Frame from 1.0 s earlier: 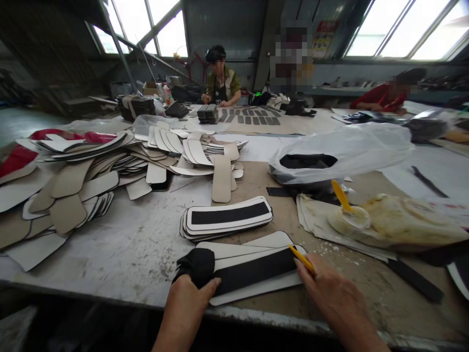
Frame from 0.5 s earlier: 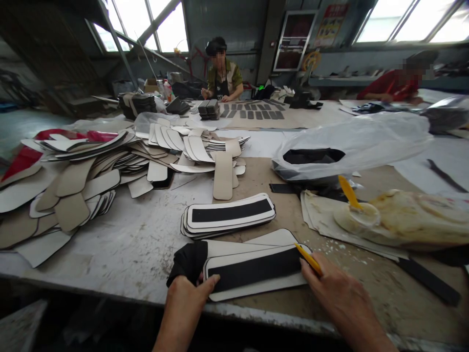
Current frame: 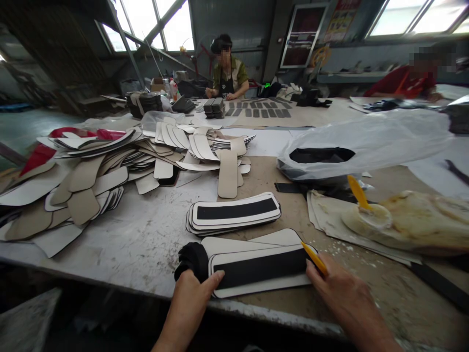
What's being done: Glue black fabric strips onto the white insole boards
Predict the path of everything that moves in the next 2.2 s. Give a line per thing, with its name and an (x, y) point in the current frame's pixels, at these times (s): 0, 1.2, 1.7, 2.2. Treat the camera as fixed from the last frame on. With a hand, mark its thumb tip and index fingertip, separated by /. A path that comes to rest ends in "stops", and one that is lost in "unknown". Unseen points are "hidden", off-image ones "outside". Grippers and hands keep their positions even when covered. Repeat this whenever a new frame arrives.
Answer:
right hand: (310, 263)/(316, 270) (316, 260)/(317, 267) (315, 258)/(316, 264) (328, 265)/(316, 252)

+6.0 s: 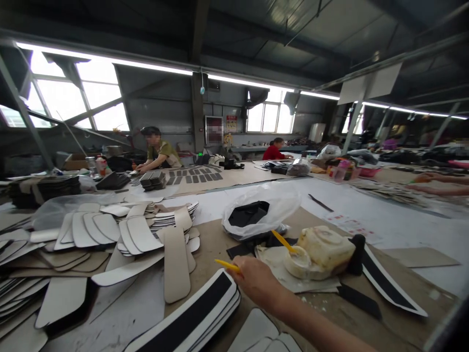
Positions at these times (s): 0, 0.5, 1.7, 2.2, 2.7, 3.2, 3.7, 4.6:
yellow-handled glue brush: (231, 267) (293, 330) outside outside (285, 228) (282, 233) (288, 238) (293, 235)
bunch of black fabric strips: hidden outside hidden outside (228, 228) (269, 202) (252, 215) (261, 213)
white insole board with black strip: (187, 321) (198, 301) (198, 301) (198, 301) (198, 301) hidden hidden hidden
right hand: (230, 271)/(236, 275) (273, 313)/(266, 331) outside outside (294, 232)/(290, 229) (287, 221)/(287, 224) (287, 224)/(291, 227) (286, 225)/(290, 227)

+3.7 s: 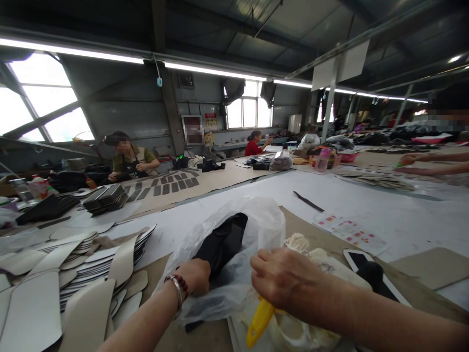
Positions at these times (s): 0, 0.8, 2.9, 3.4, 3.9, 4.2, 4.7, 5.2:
yellow-handled glue brush: (261, 319) (268, 313) hidden hidden hidden hidden hidden outside
bunch of black fabric strips: (214, 249) (228, 242) (233, 243) (231, 237) (233, 229) (232, 226) (252, 281) outside
left hand: (204, 290)/(203, 283) (237, 230)/(232, 231) (246, 223)/(244, 222) (242, 226)/(239, 223) (232, 211)/(232, 212) (229, 199)/(230, 203) unknown

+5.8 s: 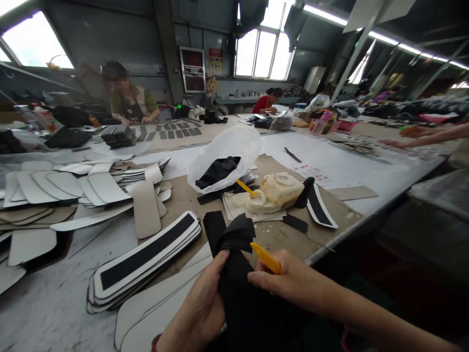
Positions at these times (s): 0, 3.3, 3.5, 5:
yellow-handled glue brush: (268, 260) hidden (189, 289) hidden
bunch of black fabric strips: (236, 269) hidden (98, 340) hidden

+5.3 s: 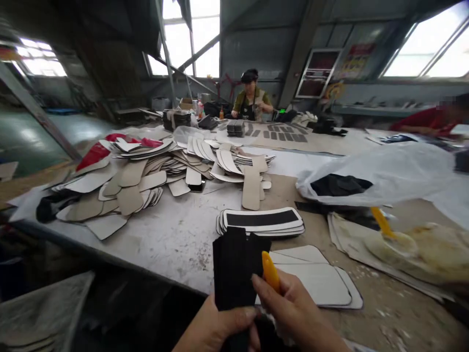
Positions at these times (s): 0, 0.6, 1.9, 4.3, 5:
yellow-handled glue brush: (271, 277) (356, 307) (329, 289) (390, 301) (375, 299)
bunch of black fabric strips: (238, 277) hidden (241, 262) (223, 264) (212, 252)
white insole board: (300, 285) (300, 285) (295, 274) (302, 275) (286, 277)
black fabric strip: hidden (289, 291) (290, 278) (300, 276) (285, 278)
right hand: (253, 278)/(256, 297) (328, 281)/(334, 302) (324, 290)/(329, 297) (350, 276)/(366, 302) (337, 279)/(353, 305)

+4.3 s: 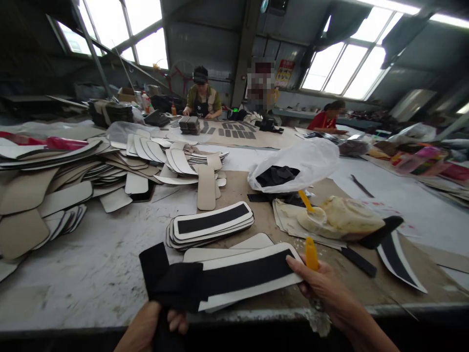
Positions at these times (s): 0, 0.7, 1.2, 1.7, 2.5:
yellow-handled glue brush: (313, 269) (304, 271) (310, 276) (282, 220) (288, 258)
bunch of black fabric strips: (170, 286) (151, 278) (155, 260) (159, 245) (174, 273)
white insole board: (248, 273) (234, 280) (243, 283) (227, 238) (214, 219)
black fabric strip: (248, 273) (234, 279) (243, 283) (227, 238) (214, 219)
left hand: (172, 281)/(167, 314) (189, 288)/(184, 308) unknown
right hand: (286, 257)/(299, 275) (278, 263)/(291, 281) (285, 268)/(300, 290) (263, 224)/(272, 233) (274, 244)/(273, 265)

